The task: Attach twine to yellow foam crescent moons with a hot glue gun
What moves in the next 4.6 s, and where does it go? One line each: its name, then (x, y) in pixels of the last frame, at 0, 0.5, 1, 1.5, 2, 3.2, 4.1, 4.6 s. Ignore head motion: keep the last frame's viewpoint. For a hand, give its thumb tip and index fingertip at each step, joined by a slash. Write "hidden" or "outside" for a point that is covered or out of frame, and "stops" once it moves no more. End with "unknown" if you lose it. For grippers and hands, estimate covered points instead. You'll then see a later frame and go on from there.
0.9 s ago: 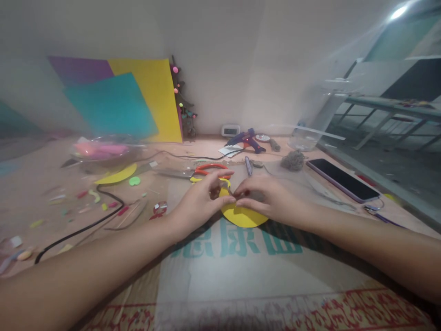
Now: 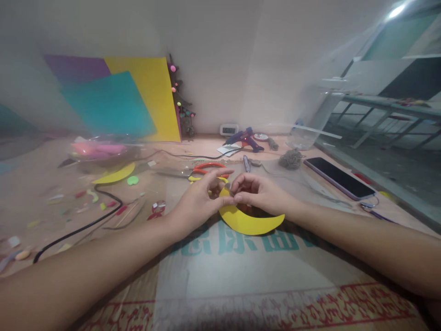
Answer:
left hand: (235, 199)/(233, 173) (234, 193)/(232, 173) (230, 191)/(229, 191) (231, 190)/(228, 193) (230, 189)/(229, 194) (232, 191)/(230, 197) (230, 184)/(226, 189) (230, 184)/(226, 188)
right hand: (230, 198)/(234, 193) (231, 195)/(237, 194) (238, 183)/(242, 184) (233, 197)/(231, 186) (235, 187)/(236, 187) (235, 191)/(237, 191) (241, 176)/(245, 178) (245, 183)/(243, 173)

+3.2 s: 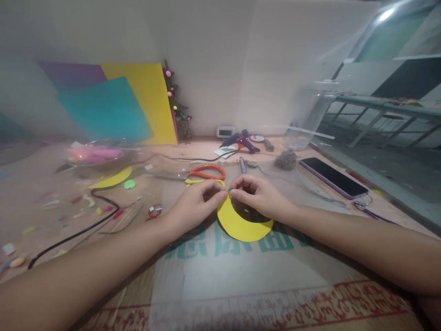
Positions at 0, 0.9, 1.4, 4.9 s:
left hand: (227, 193)/(226, 198) (225, 186)/(222, 191) stops
right hand: (229, 193)/(232, 193) (236, 178)/(240, 179) (240, 184)/(238, 175) (252, 167)/(247, 168)

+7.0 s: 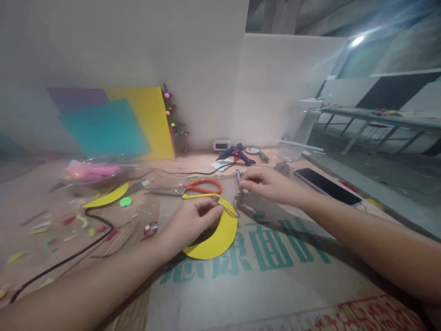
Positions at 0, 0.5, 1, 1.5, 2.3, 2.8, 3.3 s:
blue hot glue gun: (236, 153) (236, 153) (236, 153) (237, 152) (262, 145) (273, 183) (268, 191)
right hand: (239, 185)/(244, 193) (261, 174)/(260, 178) (259, 172)/(258, 176) (241, 161)/(243, 155) (251, 156)/(263, 172) (259, 188)/(256, 193) (252, 196)/(249, 196)

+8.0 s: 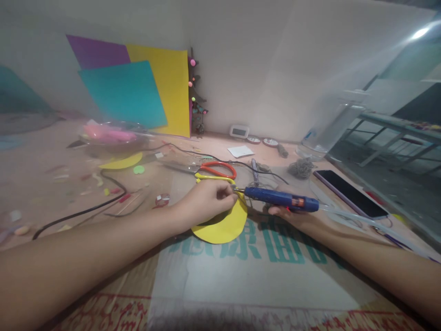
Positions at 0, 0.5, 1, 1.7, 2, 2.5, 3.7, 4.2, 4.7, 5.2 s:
length of gray twine: (247, 203) (247, 203) (244, 200) (251, 200) (251, 198) (252, 198) (253, 199) (243, 197) (243, 189) (245, 194)
blue hot glue gun: hidden hidden hidden (295, 176) (304, 164) (296, 132) (265, 142) stops

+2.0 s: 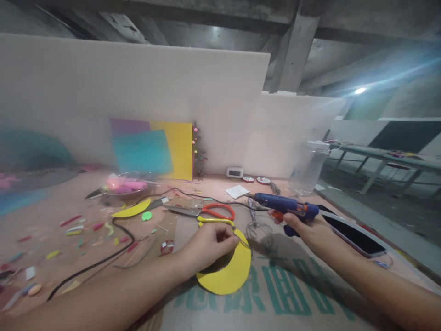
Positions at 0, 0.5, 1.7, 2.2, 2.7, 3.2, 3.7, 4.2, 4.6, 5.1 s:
yellow foam crescent moon: (236, 272) (237, 272) (237, 275) (235, 268) (236, 272) (239, 279) (239, 278) (241, 268) (252, 274) (252, 284)
length of gray twine: (248, 240) (249, 240) (250, 241) (241, 239) (241, 231) (243, 236) (241, 233) (239, 227) (238, 231) (239, 235)
blue hot glue gun: (285, 206) (275, 180) (256, 183) stops
left hand: (238, 239)/(233, 248) (239, 240)/(233, 248) (239, 241)/(233, 249) (237, 238)/(233, 245) (237, 240)/(232, 249) (240, 248)/(234, 254) (240, 246)/(234, 254) (238, 236)/(235, 243) (236, 227)/(233, 232) (238, 234)/(234, 241)
right hand: (280, 210)/(276, 217) (272, 184)/(270, 191) (260, 188)/(264, 191) (240, 241)/(237, 220) (243, 227)/(242, 229) (242, 228)/(244, 231) (247, 221)/(245, 214) (242, 231)/(247, 242) (245, 231)/(251, 242) (247, 226)/(241, 220)

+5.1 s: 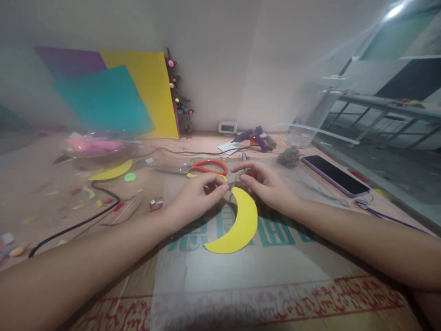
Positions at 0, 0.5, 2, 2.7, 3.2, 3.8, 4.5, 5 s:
yellow foam crescent moon: (244, 227) (244, 231) (251, 238) (245, 216) (250, 216) (250, 218) (247, 220) (245, 217)
left hand: (230, 186)/(226, 193) (231, 188)/(229, 196) (231, 194)/(228, 201) (227, 181)/(225, 187) (225, 182)/(229, 177) (225, 183)/(228, 181) stops
right hand: (240, 178)/(234, 173) (233, 189)/(229, 181) (233, 188)/(236, 189) (237, 178)/(244, 190) (236, 181)/(244, 192) stops

